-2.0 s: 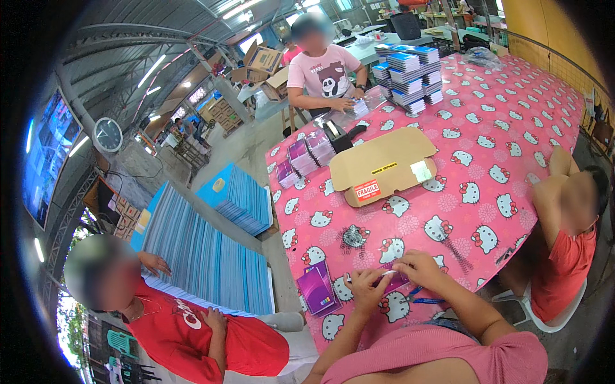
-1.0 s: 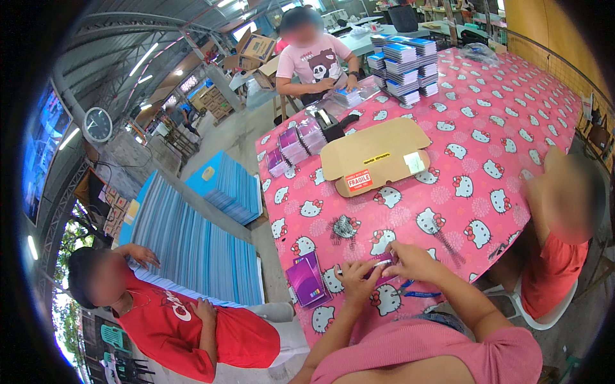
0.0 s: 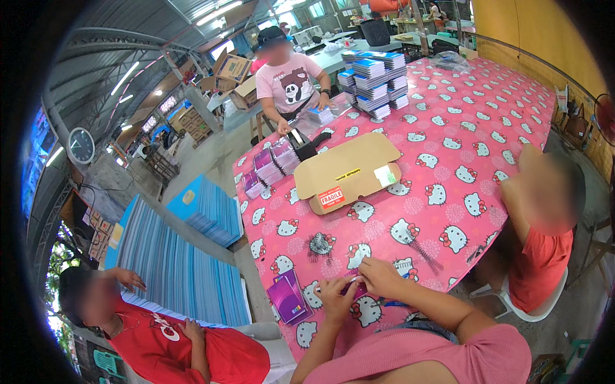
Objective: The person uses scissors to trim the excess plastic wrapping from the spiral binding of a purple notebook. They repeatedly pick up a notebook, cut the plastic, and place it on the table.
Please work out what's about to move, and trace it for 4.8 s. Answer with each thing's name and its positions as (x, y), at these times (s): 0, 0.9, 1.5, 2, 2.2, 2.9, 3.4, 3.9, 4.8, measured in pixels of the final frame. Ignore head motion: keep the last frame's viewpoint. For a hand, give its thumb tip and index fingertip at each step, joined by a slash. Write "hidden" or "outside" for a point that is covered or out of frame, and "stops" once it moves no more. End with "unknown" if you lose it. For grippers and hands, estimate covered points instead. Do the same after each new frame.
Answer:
purple spiral notebook: (357, 286) (347, 281) (337, 288) (336, 287) (333, 288) (333, 280) (337, 281) (349, 264) (316, 259)
blue-handled cutting pliers: (392, 302) (392, 302) (392, 302) (392, 302) (392, 302) (392, 302) (392, 302) (387, 292) (351, 287)
left hand: (358, 285)/(354, 279) (357, 284)/(345, 271) (343, 285)/(335, 271) (339, 286)/(333, 279) (338, 288)/(331, 280) (331, 282)/(325, 273) (333, 286)/(329, 277) (337, 272)/(330, 268) (312, 269)/(307, 268)
right hand: (359, 280)/(364, 275) (363, 292)/(365, 281) (356, 291)/(357, 280) (349, 297)/(353, 281) (348, 295)/(350, 282) (339, 283)/(340, 276) (348, 289)/(345, 275) (391, 297)/(389, 282) (348, 272)/(344, 283)

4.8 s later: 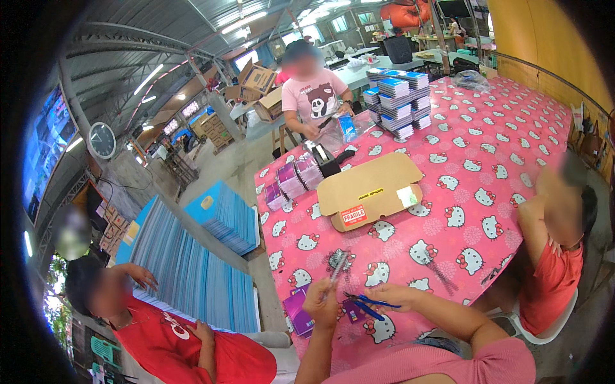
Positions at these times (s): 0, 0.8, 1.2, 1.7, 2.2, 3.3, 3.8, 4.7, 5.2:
purple spiral notebook: (335, 276) (360, 287) (368, 312) (351, 309) (351, 312) (356, 309) (299, 302) (291, 317) (291, 317)
purple spiral notebook: (354, 310) (354, 310) (354, 310) (354, 310) (354, 310) (354, 310) (354, 310) (381, 305) (372, 304)
blue-handled cutting pliers: (368, 304) (380, 269) (379, 280) (373, 261) (366, 266) (371, 268) (398, 311) (407, 318) (407, 318)
left hand: (331, 284)/(327, 283) (382, 308)/(375, 299) (361, 283)/(357, 267) (348, 280)/(352, 257) (346, 282)/(348, 258) (353, 283)/(354, 261) (295, 306)/(292, 300) (341, 305)/(329, 294) (349, 314)/(334, 295)
right hand: (366, 289)/(361, 300) (365, 282)/(373, 270) (366, 297)/(374, 278) (374, 271)/(370, 250) (371, 273)/(362, 254) (372, 277)/(386, 259) (398, 322)/(401, 305) (377, 305)/(374, 288) (368, 306)/(372, 295)

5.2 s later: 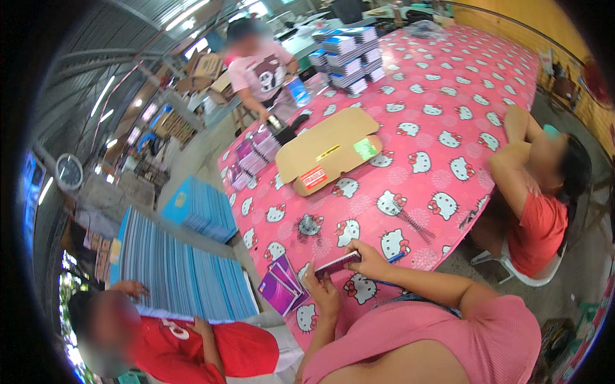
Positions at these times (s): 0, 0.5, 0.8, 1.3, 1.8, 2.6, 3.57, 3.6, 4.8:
purple spiral notebook: (337, 264) (333, 271) (336, 278) (328, 274) (324, 276) (306, 275) (320, 269) (320, 270) (332, 288)
black spiral binding coil: (415, 224) (415, 224) (411, 218) (404, 209) (399, 207) (367, 248) (380, 240) (380, 240) hidden
left hand: (329, 277)/(309, 261) (337, 269)/(322, 261) (340, 264)/(338, 264) (345, 264)/(341, 262) (352, 264)/(344, 262) (354, 266)/(348, 264) (299, 232)/(295, 228) (299, 232)/(294, 228) (357, 272)/(352, 267)
right hand: (346, 266)/(346, 255) (344, 268)/(346, 257) (381, 226)/(389, 212) (399, 209)/(400, 205) (393, 212)/(394, 209) (363, 259)/(362, 255) (356, 267)/(358, 261) (356, 268)/(358, 261) (367, 269)/(367, 258)

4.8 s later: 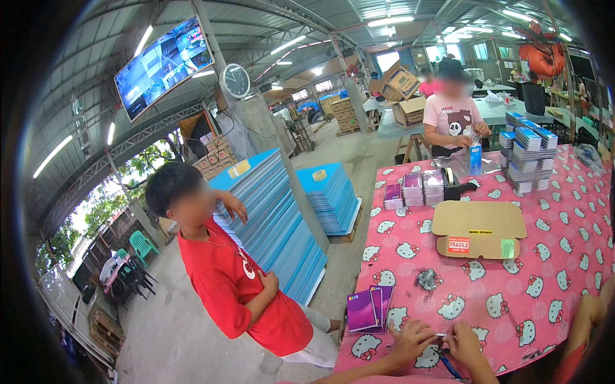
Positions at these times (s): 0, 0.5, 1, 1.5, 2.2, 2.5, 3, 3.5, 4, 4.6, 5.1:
purple spiral notebook: (437, 337) (434, 335) (432, 333) (429, 332) (429, 338) (426, 336) (428, 334) (424, 328) (429, 324) (440, 324) (428, 312)
blue-handled cutting pliers: (449, 365) (449, 365) (449, 365) (449, 365) (449, 365) (449, 365) (449, 365) (449, 365) (449, 365) (449, 365) (449, 340)
left hand: (433, 338)/(433, 332) (433, 337)/(435, 329) (428, 338)/(428, 331) (429, 337)/(428, 332) (429, 340)/(433, 325) (428, 340)/(432, 325) (428, 335)/(431, 322) (426, 332)/(428, 324) (425, 327)/(429, 317) (432, 320)/(431, 315) (421, 311)/(415, 307)
right hand: (442, 342)/(449, 333) (442, 338)/(449, 331) (438, 336)/(446, 329) (440, 330)/(447, 328) (430, 349)/(439, 339) (429, 346)/(434, 336) (426, 346)/(437, 335) (425, 343)/(437, 335) (428, 337)/(438, 328) (438, 333)/(449, 309) (449, 350)/(454, 335)

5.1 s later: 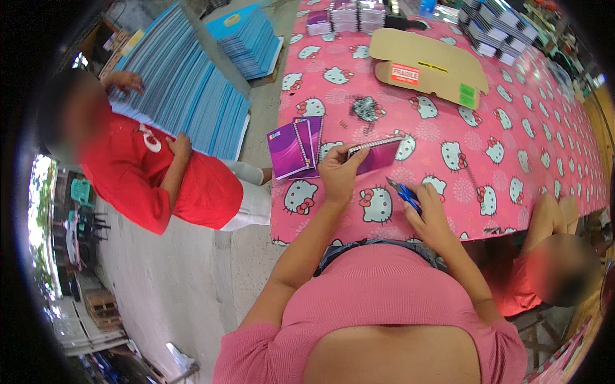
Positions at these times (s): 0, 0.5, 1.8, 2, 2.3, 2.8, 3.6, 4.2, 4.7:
purple spiral notebook: (375, 155) (362, 143) (329, 181) (331, 179) (340, 178) (336, 178) (332, 180) (282, 122) (290, 150)
blue-handled cutting pliers: (406, 195) (382, 188) (371, 130) (376, 131) (383, 133) (383, 136) (382, 159) (395, 172) (395, 172)
black spiral binding coil: (375, 144) (370, 139) (341, 177) (345, 175) (353, 176) (352, 176) (350, 179) (282, 121) (302, 143)
left hand: (365, 152)/(357, 147) (357, 162)/(356, 154) (341, 142)/(350, 114) (345, 142)/(353, 116) (351, 143)/(359, 120) (352, 148)/(361, 124) (349, 154)/(353, 133) (248, 102)/(240, 94) (376, 134)/(341, 100)
right hand: (407, 208)/(411, 189) (384, 186)/(379, 190) (370, 143)/(370, 114) (373, 145)/(382, 120) (382, 147)/(395, 124) (383, 156)/(393, 130) (377, 161)/(388, 165) (300, 139)/(298, 123) (417, 162)/(432, 146)

